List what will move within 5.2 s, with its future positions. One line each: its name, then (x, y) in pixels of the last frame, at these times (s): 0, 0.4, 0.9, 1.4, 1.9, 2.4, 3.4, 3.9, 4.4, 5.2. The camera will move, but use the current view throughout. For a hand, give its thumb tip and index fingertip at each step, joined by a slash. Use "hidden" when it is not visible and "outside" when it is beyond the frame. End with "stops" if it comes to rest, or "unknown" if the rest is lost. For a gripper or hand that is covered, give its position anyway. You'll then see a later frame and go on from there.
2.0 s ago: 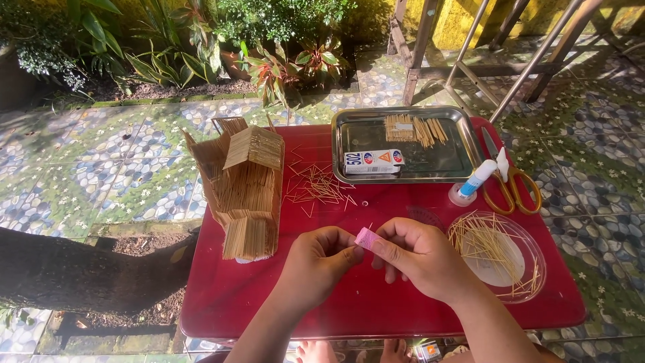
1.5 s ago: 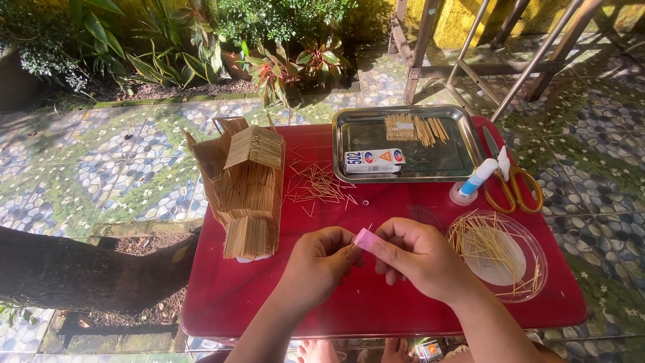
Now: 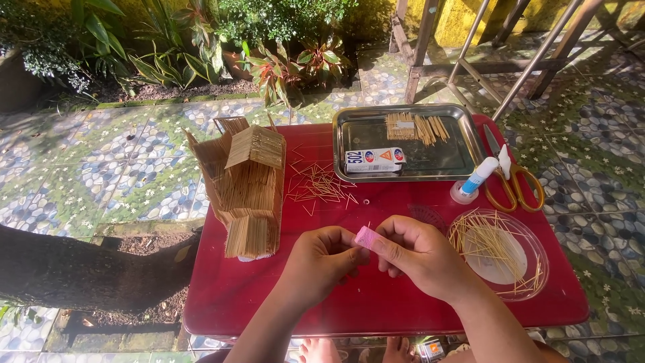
small pink sanding block: (367, 238) (385, 212) (382, 215) (384, 215) (387, 216) (402, 207) (503, 227) (501, 222) (511, 227) (389, 241)
wooden toothpick: (365, 235) (364, 238) (365, 241) (364, 241) (351, 238) hidden hidden hidden hidden hidden
left hand: (366, 252)/(362, 256) (364, 250)/(363, 253) (361, 250)/(364, 258) (359, 250)/(366, 259) (349, 249)/(354, 256) (314, 260)/(312, 269) (334, 240)/(334, 241) (335, 239)/(337, 243) (335, 239)/(340, 243) (362, 235)/(365, 243)
right hand: (370, 242)/(370, 252) (391, 219)/(387, 227) (390, 223)/(387, 233) (390, 222)/(390, 231) (394, 222)/(392, 230) (407, 213)/(405, 222) (492, 235)/(505, 257) (494, 229)/(507, 252) (504, 237)/(517, 259) (367, 247)/(366, 248)

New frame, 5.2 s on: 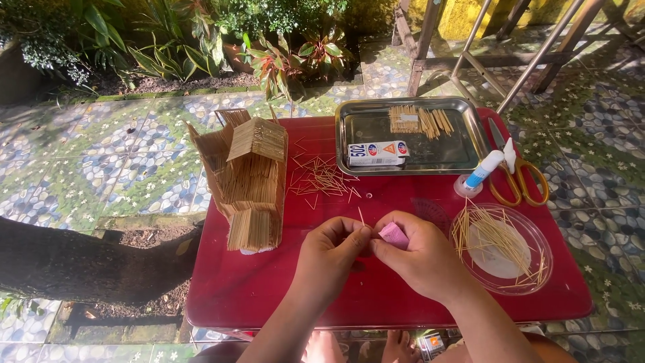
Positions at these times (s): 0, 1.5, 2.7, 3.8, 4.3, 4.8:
small pink sanding block: (393, 235) (377, 228) (393, 206) (376, 234) stops
wooden toothpick: (364, 223) (368, 236) (370, 231) (370, 235) stops
left hand: (366, 229)/(369, 237) (366, 239)/(368, 252) (364, 240)/(363, 248) (376, 250)/(371, 253) (371, 246)/(374, 253) (370, 242)/(372, 258)
right hand: (371, 241)/(370, 243) (382, 231)/(381, 246) (399, 215)/(395, 217) (383, 237)/(382, 250) stops

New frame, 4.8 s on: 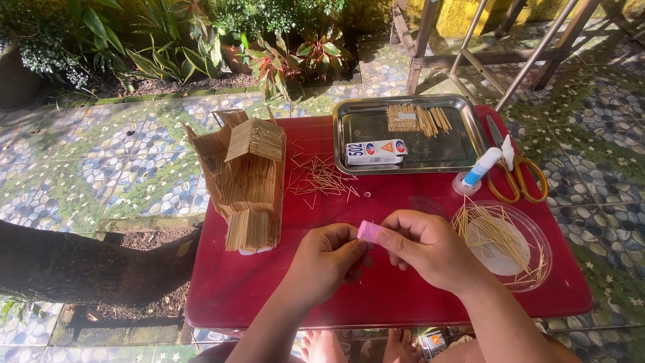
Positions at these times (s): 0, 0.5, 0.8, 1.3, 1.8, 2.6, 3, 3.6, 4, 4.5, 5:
small pink sanding block: (370, 232) (369, 232) (400, 199) (433, 189) (510, 216) (499, 203) (489, 204) (464, 197) (400, 218) (371, 233) (390, 203)
wooden toothpick: (366, 236) (366, 235) (336, 235) hidden hidden hidden hidden hidden hidden hidden hidden
wooden toothpick: hidden hidden hidden hidden hidden hidden hidden (429, 204) (370, 225) (370, 228) (369, 231)
left hand: (366, 241)/(369, 256) (365, 245)/(365, 251) (329, 243)/(332, 248) (316, 248)/(315, 253) (333, 235)/(328, 240) (336, 236)/(333, 236) (337, 237)/(335, 237) (367, 236)/(367, 231) (374, 239)/(371, 226) (370, 243)/(368, 241) (369, 244)/(365, 246)
right hand: (376, 235)/(378, 251) (377, 234)/(380, 248) (409, 206)/(405, 214) (438, 197)/(427, 193) (493, 226)/(508, 223) (490, 209)/(498, 229) (480, 208)/(489, 216) (431, 207)/(432, 210) (377, 227)/(377, 233) (377, 240)/(372, 248) (393, 212)/(390, 225)

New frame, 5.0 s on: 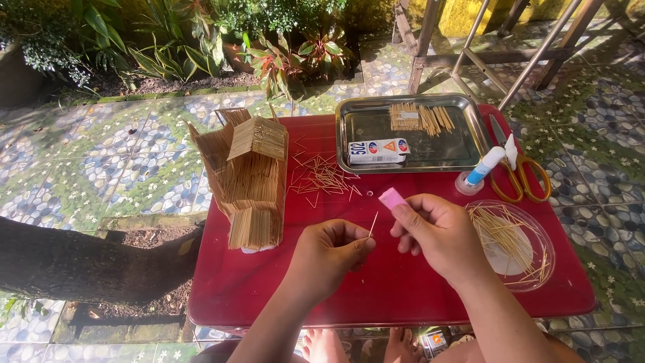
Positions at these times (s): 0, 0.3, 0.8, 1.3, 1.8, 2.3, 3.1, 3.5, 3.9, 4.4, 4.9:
small pink sanding block: (393, 201) (375, 231) (376, 229) (375, 230) (392, 209) (374, 231) (379, 218) (373, 232) (384, 220) (400, 198) (409, 242)
wooden toothpick: (372, 229) (372, 227) (373, 228) (371, 228) (374, 236) (371, 229) (372, 233) (369, 232) (368, 232) (357, 225) (368, 233)
left hand: (372, 242)/(368, 244) (370, 238)/(369, 245) (370, 238)/(371, 250) (363, 236)/(368, 250) (367, 237)/(363, 246) (373, 243)/(369, 245) (370, 243)/(372, 252) (370, 238)/(372, 252) (367, 238)/(367, 244) (355, 232)/(354, 240) (368, 242)/(366, 244)
right hand: (396, 210)/(392, 223) (381, 235)/(381, 250) (382, 233)/(383, 248) (381, 232)/(383, 250) (398, 214)/(387, 228) (381, 237)/(379, 247) (382, 224)/(389, 240) (380, 236)/(379, 247) (391, 225)/(392, 239) (408, 204)/(403, 216) (375, 258)/(383, 214)

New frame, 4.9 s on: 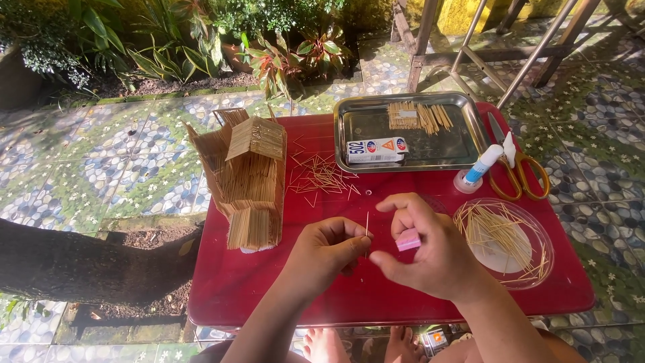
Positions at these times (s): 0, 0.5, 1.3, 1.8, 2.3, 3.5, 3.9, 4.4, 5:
small pink sanding block: (408, 241) (396, 251) (401, 238) (461, 202) (495, 215) (496, 211) (502, 208) (437, 209) (402, 211)
wooden toothpick: (367, 232) (367, 239) (333, 231) hidden hidden hidden hidden hidden hidden
wooden toothpick: hidden hidden hidden hidden hidden hidden hidden (394, 222) (359, 218)
left hand: (367, 241)/(365, 244) (367, 238)/(365, 246) (335, 233)/(330, 237) (320, 244)/(317, 252) (328, 240)/(323, 238) (340, 233)/(339, 234) (339, 233)/(341, 234) (377, 237)/(373, 232) (359, 226)/(358, 232)
right hand: (374, 257)/(381, 213) (363, 269)/(366, 214) (374, 244)/(376, 203) (433, 204)/(427, 193) (479, 225)/(500, 249) (485, 220)/(495, 233) (490, 215)/(496, 225) (400, 214)/(400, 221) (396, 223)/(389, 221)

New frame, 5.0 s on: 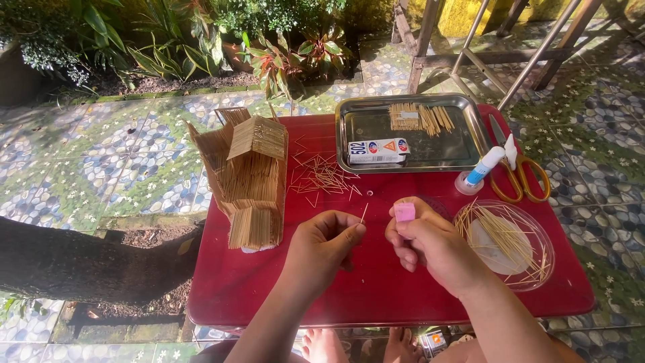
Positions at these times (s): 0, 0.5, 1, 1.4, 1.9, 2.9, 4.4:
small pink sanding block: (404, 212) (374, 228) (397, 195) (376, 225) (373, 229) (404, 193) (391, 204)
wooden toothpick: (362, 219) (370, 225) (370, 228) (369, 232) (366, 226) stops
left hand: (361, 227)/(360, 233) (370, 236)/(366, 239) (367, 240)/(366, 244) (365, 240)/(364, 249) (362, 236)/(366, 249) (363, 239)/(362, 244) (368, 238)/(366, 239)
right hand: (398, 224)/(391, 221) (379, 238)/(371, 245) (401, 205)/(396, 219) (381, 231)/(379, 246) (381, 234)/(384, 252) (409, 200)/(399, 207) (397, 212)/(393, 228)

